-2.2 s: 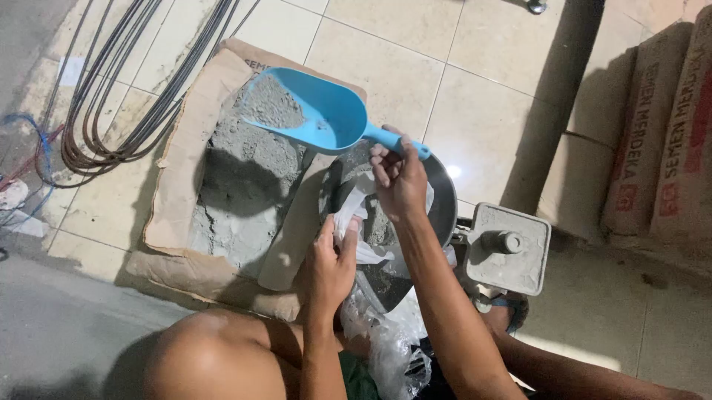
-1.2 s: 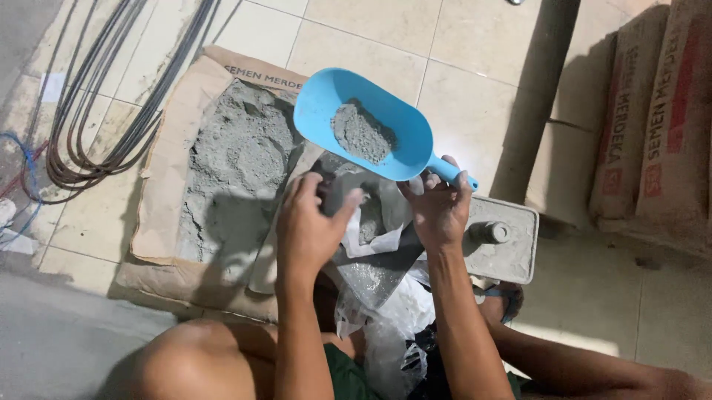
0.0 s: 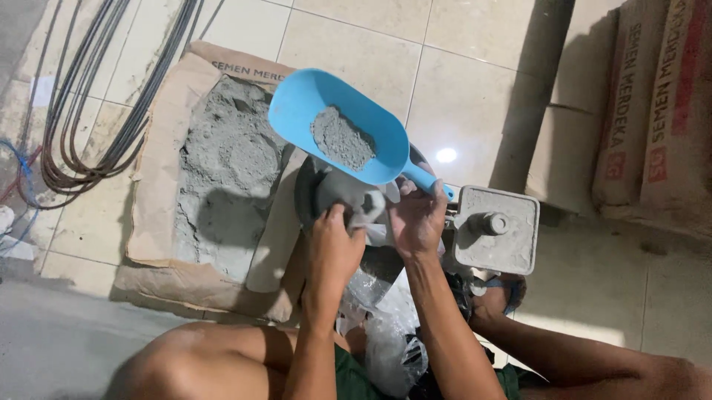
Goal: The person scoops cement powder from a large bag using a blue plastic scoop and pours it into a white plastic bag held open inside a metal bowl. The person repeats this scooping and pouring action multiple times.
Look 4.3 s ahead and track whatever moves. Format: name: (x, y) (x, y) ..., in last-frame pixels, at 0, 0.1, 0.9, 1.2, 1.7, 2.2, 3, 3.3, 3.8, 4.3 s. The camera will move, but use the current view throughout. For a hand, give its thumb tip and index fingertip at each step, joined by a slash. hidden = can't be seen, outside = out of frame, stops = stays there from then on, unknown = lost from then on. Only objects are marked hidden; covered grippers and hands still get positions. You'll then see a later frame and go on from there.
blue plastic scoop: (350, 132) (355, 132) (385, 139) (401, 157) (429, 183) (430, 191) (435, 187) (434, 186) (445, 184) (445, 188)
white plastic bag: (356, 204) (354, 204) (351, 209) (352, 211) (346, 210) (342, 211) (348, 205) (350, 205) (341, 201) (352, 204)
left hand: (362, 226)/(350, 214) (338, 217)/(349, 223) (325, 254)/(327, 247) (325, 253)/(323, 242) (329, 244)/(332, 240) (324, 239)/(330, 245) (321, 173)/(317, 179) (318, 170)/(316, 169) (389, 253)/(364, 220) (398, 262)/(399, 252)
right hand: (446, 183)/(429, 162) (447, 181)/(428, 160) (474, 187)/(456, 166) (505, 184)/(478, 165) (538, 187)/(505, 173) (530, 190)/(496, 182) (535, 196)/(513, 182) (533, 195)/(500, 182) (545, 196)/(514, 184) (549, 202)/(515, 192)

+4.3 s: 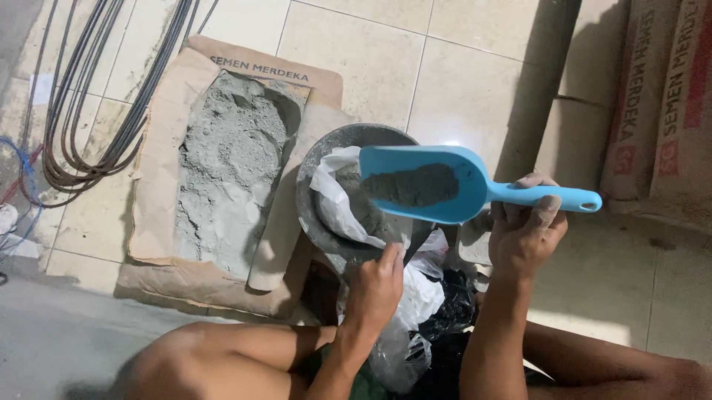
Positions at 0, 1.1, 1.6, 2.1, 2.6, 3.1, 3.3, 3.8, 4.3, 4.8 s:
blue plastic scoop: (449, 186) (457, 191) (452, 197) (457, 185) (448, 188) (469, 190) (475, 191) (470, 197) (456, 204) (444, 207)
white plastic bag: (356, 200) (347, 206) (345, 206) (344, 207) (340, 217) (362, 207) (363, 203) (353, 205) stops
left hand: (401, 259)/(402, 250) (330, 227)/(305, 219) (311, 237)/(310, 234) (422, 260)/(394, 232) (422, 230)/(424, 241) (444, 255)/(439, 237) (387, 228)/(361, 223) (329, 208)/(346, 210) (330, 213)/(335, 186) (329, 214)/(338, 195)
right hand: (558, 202)/(523, 190) (573, 207)/(535, 192) (570, 211)/(528, 196) (574, 191)/(532, 178) (567, 191)/(525, 181) (588, 203)/(550, 186) (595, 206)/(555, 189) (592, 218)/(551, 199) (564, 228)/(530, 207) (537, 238)/(511, 214)

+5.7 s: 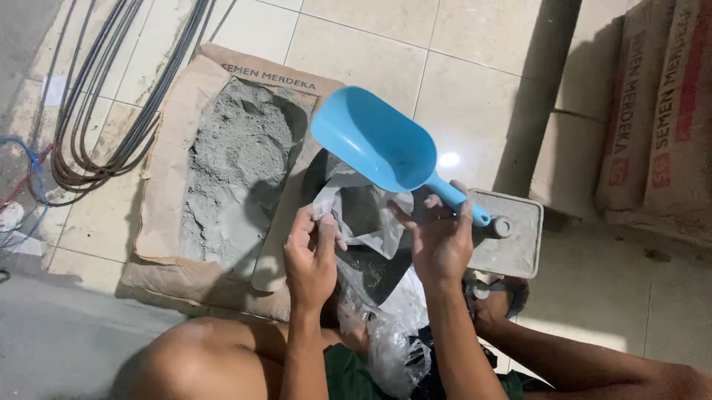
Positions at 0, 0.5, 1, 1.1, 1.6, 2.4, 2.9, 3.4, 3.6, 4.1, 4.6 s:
blue plastic scoop: (386, 147) (426, 211) (395, 225) (387, 225) (387, 221) (420, 213) (408, 214) (424, 219) (457, 214) (452, 209) (451, 208)
white plastic bag: (360, 212) (353, 210) (365, 203) (370, 204) (375, 205) (360, 208) (363, 208) (360, 207) (358, 208) (348, 210) (365, 213)
left hand: (327, 218)/(337, 210) (318, 216)/(333, 215) (331, 222)/(343, 208) (330, 219)/(343, 208) (334, 220)/(347, 208) (322, 215)/(335, 205) (324, 215)/(336, 201) (324, 217)/(335, 207) (334, 217)/(324, 208) (380, 249)/(373, 224) (425, 287)/(420, 286)
right hand: (472, 201)/(453, 182) (507, 232)/(484, 218) (428, 259)/(417, 247) (414, 261)/(404, 243) (420, 261)/(400, 239) (457, 245)/(445, 230) (438, 246)/(427, 237) (465, 231)/(453, 226) (535, 254)/(519, 235) (559, 250)/(527, 225) (543, 241)/(517, 223)

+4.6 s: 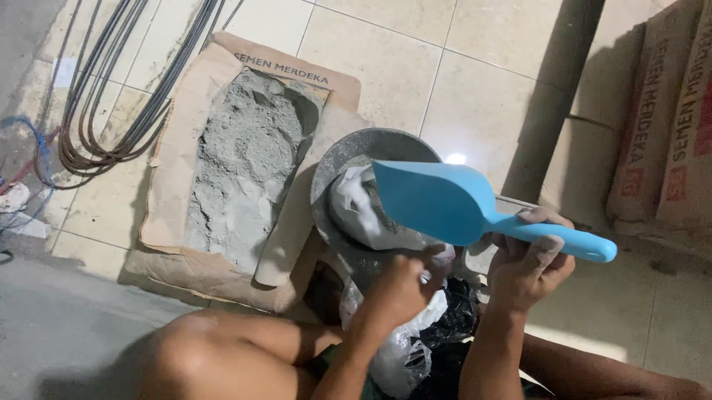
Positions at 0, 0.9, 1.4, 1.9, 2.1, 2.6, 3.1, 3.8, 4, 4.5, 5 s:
blue plastic scoop: (461, 207) (268, 116) (252, 130) (273, 130) (269, 131) (297, 101) (361, 115) (397, 125) (393, 141) (398, 142) (390, 145)
white plastic bag: (370, 209) (375, 205) (356, 201) (362, 203) (365, 204) (366, 205) (366, 209) (373, 208) (375, 211) (379, 209) (364, 206)
left hand: (428, 285)/(423, 284) (372, 241)/(364, 237) (367, 241)/(356, 247) (360, 240)/(357, 236) (362, 239)/(356, 236) (356, 228)/(357, 221) (351, 216)/(354, 217) (352, 217)/(302, 186) (357, 210)/(344, 200) (361, 158)/(356, 165) (326, 208)/(322, 198)
right hand: (555, 244)/(528, 224) (305, 89)/(292, 92) (265, 105)/(276, 129) (298, 91)/(297, 110) (301, 90)/(300, 113) (390, 102)/(366, 98) (454, 162)/(433, 146) (495, 179)/(475, 158) (493, 195)/(473, 173) (487, 209)/(472, 185) (476, 207)/(462, 183)

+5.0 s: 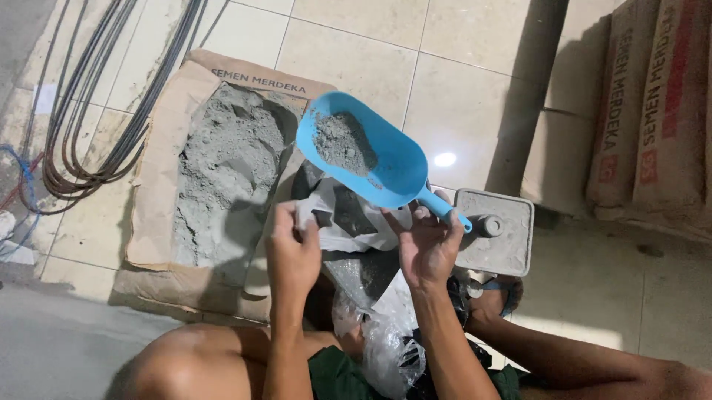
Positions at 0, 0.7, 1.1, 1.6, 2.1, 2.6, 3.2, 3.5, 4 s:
blue plastic scoop: (372, 156) (342, 151) (374, 138) (374, 154) (432, 187) (436, 204) (440, 211) stops
left hand: (311, 221)/(307, 211) (371, 259)/(367, 262) (372, 267)/(366, 268) (346, 229)/(334, 228) (335, 219)/(339, 227) (332, 218)/(336, 226) (328, 219)/(334, 219) (328, 219)/(332, 211) (326, 218)/(332, 209)
right hand: (459, 211)/(443, 189) (430, 194)/(415, 178) (458, 183)/(444, 166) (480, 199)/(458, 178) (541, 202)/(513, 184) (532, 205)/(502, 199) (542, 212)/(510, 206) (550, 216)/(516, 206) (545, 215)/(513, 208)

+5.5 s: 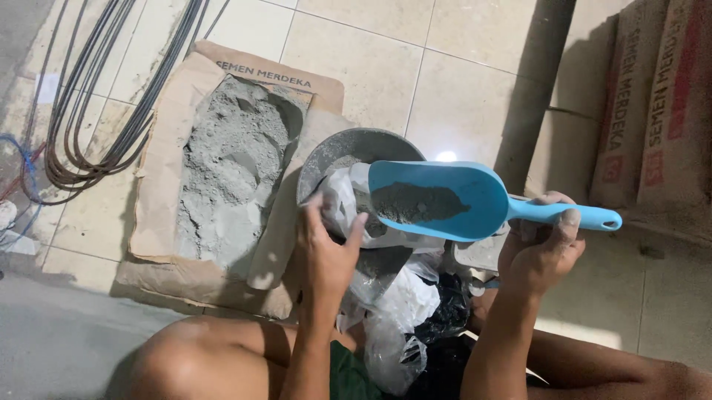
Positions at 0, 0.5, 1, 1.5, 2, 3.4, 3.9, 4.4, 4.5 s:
blue plastic scoop: (465, 202) (455, 201) (447, 207) (470, 207) (448, 204) (392, 218) (387, 216) (403, 218) (398, 219)
left hand: (364, 217)/(326, 195) (349, 217)/(340, 201) (350, 216)/(350, 207) (345, 224)/(344, 200) (345, 220)/(342, 218) (342, 202)/(357, 201) (342, 207)/(356, 198) (341, 205)/(356, 199) (343, 209)/(358, 204)
right hand: (574, 215)/(547, 203) (568, 212)/(531, 203) (555, 212)/(520, 205) (574, 217)/(546, 207) (548, 219)/(513, 208) (424, 253)/(407, 234) (412, 246)/(397, 233) (437, 229)/(423, 225) (429, 228)/(417, 222)

